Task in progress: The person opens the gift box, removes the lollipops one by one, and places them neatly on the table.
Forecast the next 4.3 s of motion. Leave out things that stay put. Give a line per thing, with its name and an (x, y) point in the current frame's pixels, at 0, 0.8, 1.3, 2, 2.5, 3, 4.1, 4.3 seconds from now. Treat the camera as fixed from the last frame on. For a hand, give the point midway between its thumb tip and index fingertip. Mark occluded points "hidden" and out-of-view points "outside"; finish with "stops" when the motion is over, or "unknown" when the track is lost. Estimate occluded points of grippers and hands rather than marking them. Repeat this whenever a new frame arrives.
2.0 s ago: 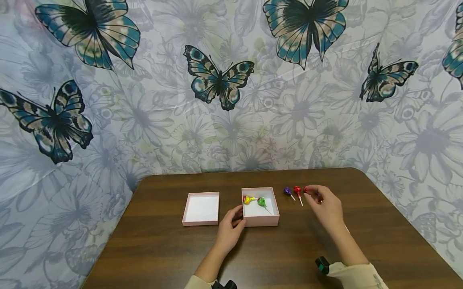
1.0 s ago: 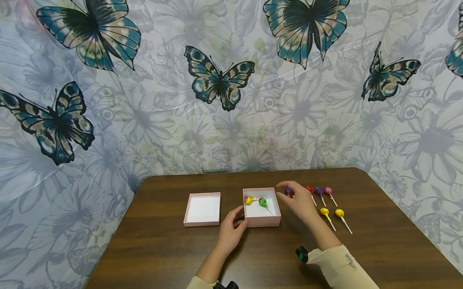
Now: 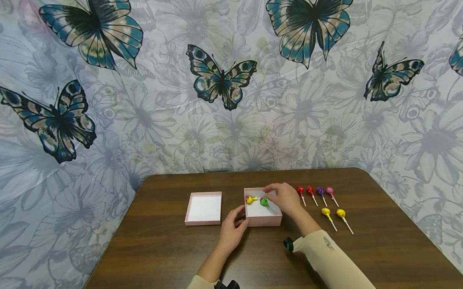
green lollipop: (265, 203) (265, 203) (265, 203) (264, 204) (264, 202) (264, 200) (267, 193) (269, 193)

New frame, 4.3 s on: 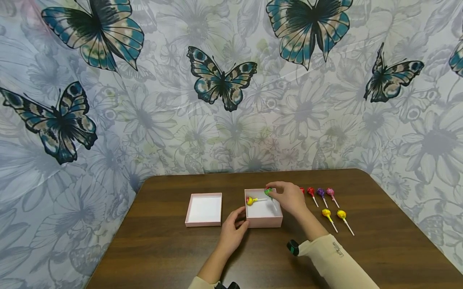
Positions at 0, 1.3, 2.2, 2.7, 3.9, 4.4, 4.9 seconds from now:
green lollipop: (269, 193) (292, 201) (311, 212) (314, 213) stops
right hand: (267, 191) (293, 198) (312, 208) (314, 210) (315, 210) (316, 207) (311, 202)

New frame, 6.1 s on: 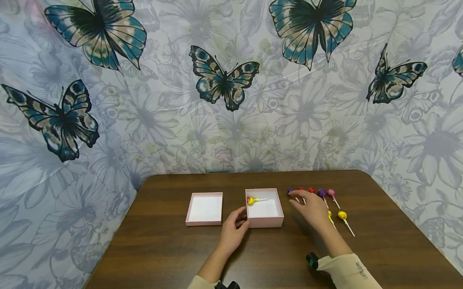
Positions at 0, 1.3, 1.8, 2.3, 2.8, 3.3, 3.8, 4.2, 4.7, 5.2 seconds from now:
right hand: (291, 199) (261, 198) (255, 197) (252, 199) (250, 202) (250, 204) (250, 207) (250, 208) (250, 206) (250, 204)

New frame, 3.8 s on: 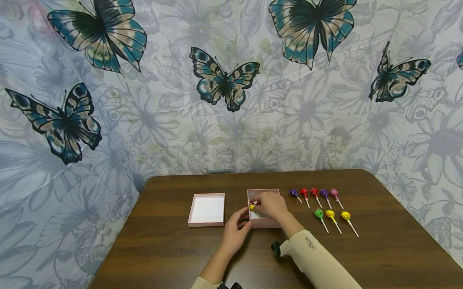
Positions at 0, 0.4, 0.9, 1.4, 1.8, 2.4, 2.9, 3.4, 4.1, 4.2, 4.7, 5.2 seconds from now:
yellow lollipop: (252, 208) (253, 208) (253, 207) (252, 205) (254, 202) (259, 195) (271, 194) (286, 198) (299, 207) (301, 208) (304, 211) (304, 213)
right hand: (251, 207) (252, 209) (252, 207) (252, 205) (253, 202) (260, 195) (272, 193) (288, 198) (302, 207) (303, 208) (305, 212) (305, 214)

